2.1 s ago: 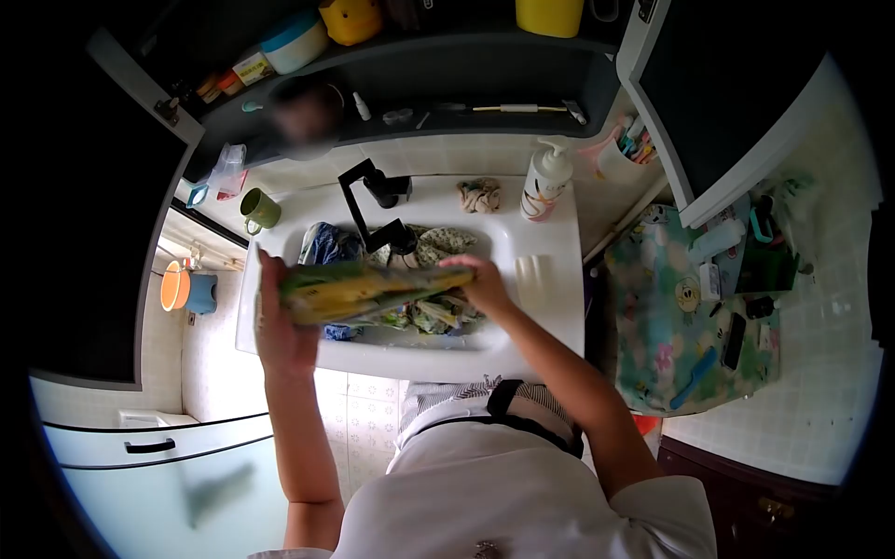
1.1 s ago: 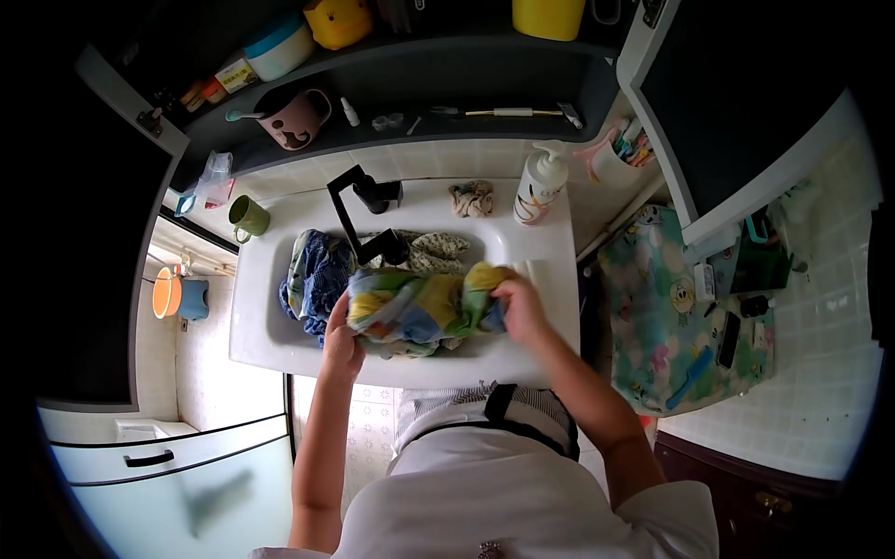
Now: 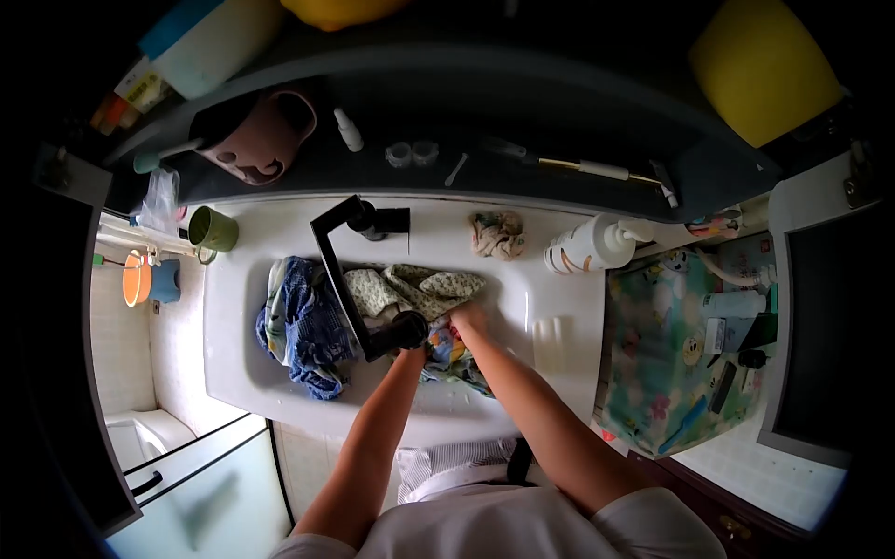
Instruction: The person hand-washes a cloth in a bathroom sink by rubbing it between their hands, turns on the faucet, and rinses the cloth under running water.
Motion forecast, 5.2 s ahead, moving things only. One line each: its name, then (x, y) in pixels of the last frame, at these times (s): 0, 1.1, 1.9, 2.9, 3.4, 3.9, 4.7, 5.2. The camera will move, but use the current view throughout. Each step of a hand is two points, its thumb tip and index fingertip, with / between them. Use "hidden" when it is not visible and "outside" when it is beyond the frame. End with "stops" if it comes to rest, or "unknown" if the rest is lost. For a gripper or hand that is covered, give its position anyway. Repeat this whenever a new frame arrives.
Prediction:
colorful floral cloth: (450, 355) (461, 391) (449, 366) (445, 400) (453, 364) (444, 361) (464, 370) (467, 350)
left hand: (418, 313)/(417, 319) (442, 392)/(456, 411) (422, 316)/(424, 331) (498, 417)/(488, 414) (467, 376)/(469, 384) (441, 337)/(442, 336) (471, 371)/(449, 363) (468, 323)/(466, 337)
right hand: (450, 313)/(450, 322) (478, 386)/(485, 402) (451, 308)/(454, 318) (472, 357)/(489, 374) (465, 369)/(477, 387) (432, 328)/(446, 350) (470, 408)/(475, 420) (492, 346)/(492, 357)

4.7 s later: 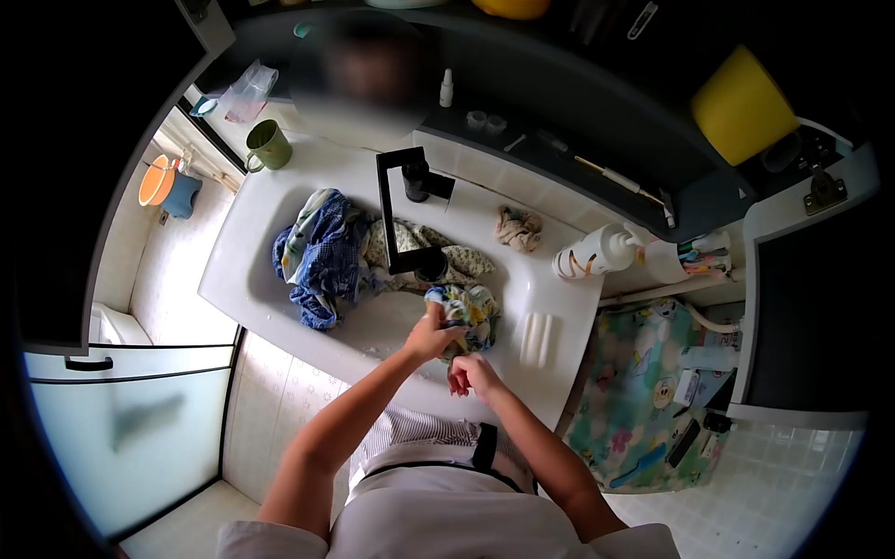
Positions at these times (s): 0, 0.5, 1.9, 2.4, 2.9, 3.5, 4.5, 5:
colorful floral cloth: (466, 316) (471, 305) (439, 317) (439, 317) (439, 317) (439, 317) (437, 339) (439, 328)
black swivel faucet: (387, 211) (387, 211) (387, 211) (387, 211) (380, 206) (330, 187) (336, 226) (336, 226)
left hand: (466, 330)/(447, 320) (476, 289)/(470, 300) (337, 283)/(304, 243) (308, 280)/(306, 270) (385, 263)/(400, 276) (358, 250)/(393, 246) (414, 336)/(429, 320) (405, 322)/(437, 291)
right hand: (454, 366)/(455, 379) (487, 322)/(485, 331) (384, 323)/(379, 296) (399, 286)/(397, 262) (460, 261)/(443, 254) (390, 264)/(390, 260) (465, 360)/(444, 346) (496, 337)/(489, 327)

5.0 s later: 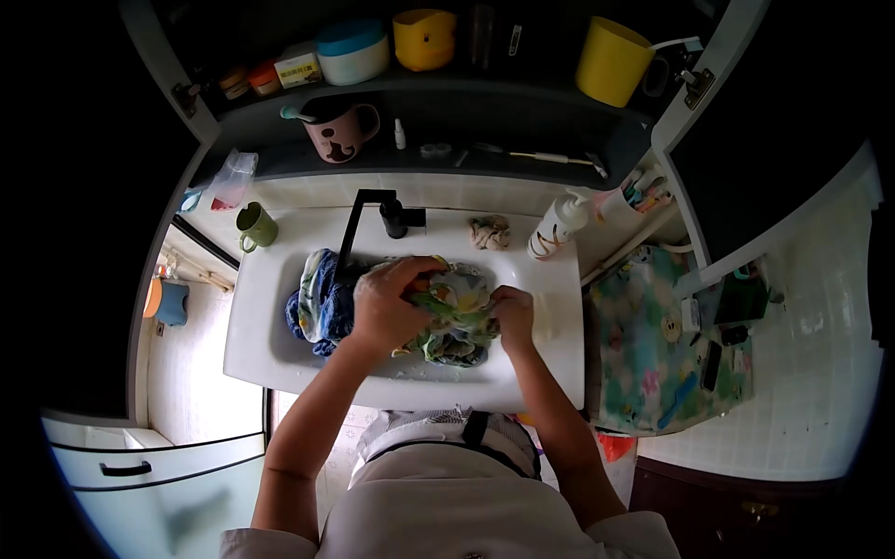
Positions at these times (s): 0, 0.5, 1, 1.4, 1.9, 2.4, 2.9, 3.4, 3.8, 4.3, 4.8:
colorful floral cloth: (450, 310) (443, 333) (422, 335) (465, 328) (457, 345) (452, 347) (439, 347) (403, 292) (448, 306) (444, 339) (442, 335)
left hand: (423, 299)/(440, 262) (404, 305)/(423, 283) (391, 315)/(403, 279) (422, 340)/(416, 318) (435, 309)/(452, 324) (445, 316)/(455, 315) (397, 303)/(416, 308) (316, 240)/(354, 240) (407, 263)/(428, 254) (448, 356)/(426, 318) (458, 356)/(434, 322)
right hand: (498, 310)/(489, 305) (454, 331)/(461, 311) (432, 346)/(437, 322) (512, 285)/(494, 278) (450, 305)/(443, 314) (459, 320)/(454, 335) (436, 374)/(441, 330) (469, 342)/(469, 335) (488, 300)/(482, 287) (448, 362)/(450, 316) (450, 369)/(452, 318)

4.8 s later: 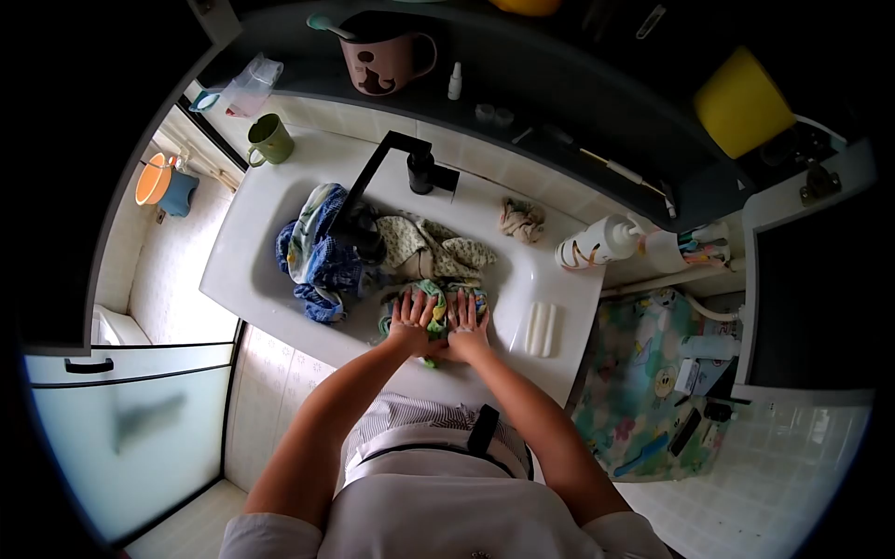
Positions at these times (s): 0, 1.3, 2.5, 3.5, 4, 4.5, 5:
left hand: (445, 342)/(431, 297) (442, 370)/(422, 327) (425, 297)/(415, 303) (432, 288)/(430, 292) (442, 330)/(440, 348) (423, 297)/(428, 307) (409, 300)/(396, 302)
right hand: (433, 353)/(451, 299) (443, 320)/(449, 305) (434, 293)/(435, 304) (479, 336)/(470, 343) (460, 315)/(460, 328) (442, 317)/(445, 324) (442, 315)/(441, 324)

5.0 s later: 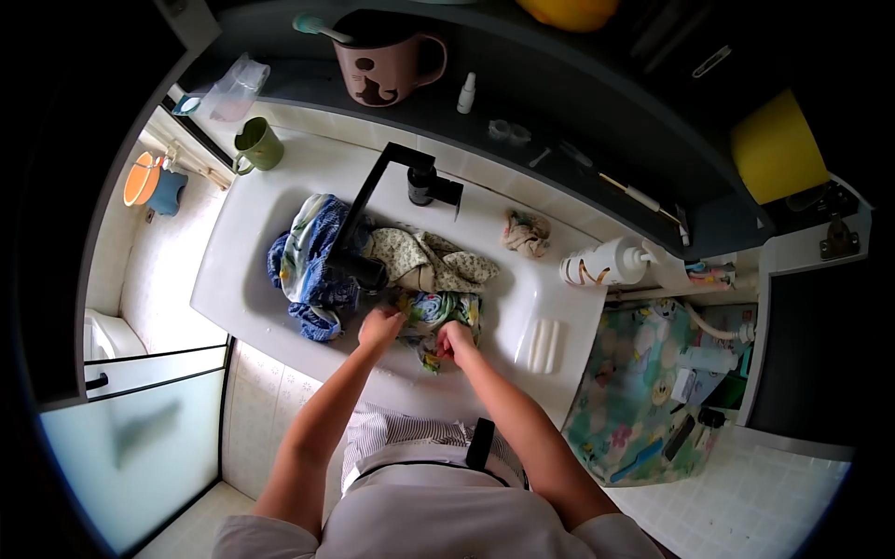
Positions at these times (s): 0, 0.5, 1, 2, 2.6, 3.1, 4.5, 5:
colorful floral cloth: (436, 320) (439, 332) (420, 363) (439, 330) (436, 333) (437, 333) (434, 326) (430, 323)
left hand: (409, 317)/(395, 318) (419, 362)/(412, 368) (364, 382)/(369, 388) (422, 279)/(428, 303) (425, 303)/(424, 317) (423, 297)/(426, 311) (412, 364)/(411, 359) (406, 362)/(406, 362)
right hand: (442, 331)/(442, 340) (438, 377)/(465, 352) (467, 384)/(469, 365) (458, 293)/(445, 305) (432, 294)/(432, 308) (455, 296)/(452, 306) (420, 364)/(449, 361) (433, 351)/(443, 345)

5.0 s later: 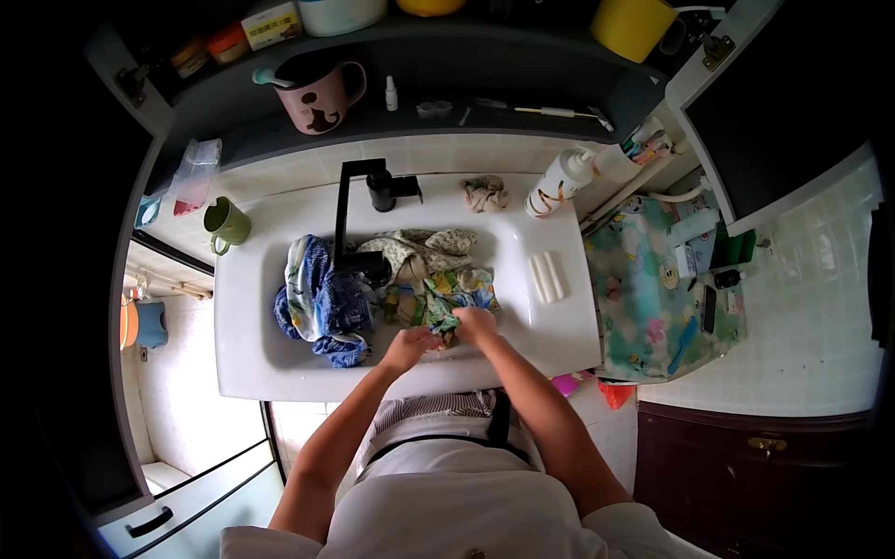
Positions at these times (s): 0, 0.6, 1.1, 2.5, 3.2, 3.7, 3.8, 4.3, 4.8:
colorful floral cloth: (441, 302) (480, 294) (481, 302) (447, 300) (445, 300) (451, 302) (448, 305) (447, 302) (436, 312)
left hand: (436, 342)/(436, 343) (468, 333)/(436, 266) (450, 313)/(441, 281) (442, 284)/(450, 317) (414, 325)/(415, 336) (444, 327)/(435, 344) (444, 333)/(434, 349) (435, 333)/(428, 348) (419, 325)/(422, 334)
right hand: (454, 328)/(460, 319) (519, 307)/(493, 269) (583, 322)/(533, 257) (446, 290)/(449, 309) (437, 304)/(440, 297) (456, 337)/(467, 342) (441, 336)/(453, 345) (450, 305)/(454, 309) (440, 307)/(446, 298)

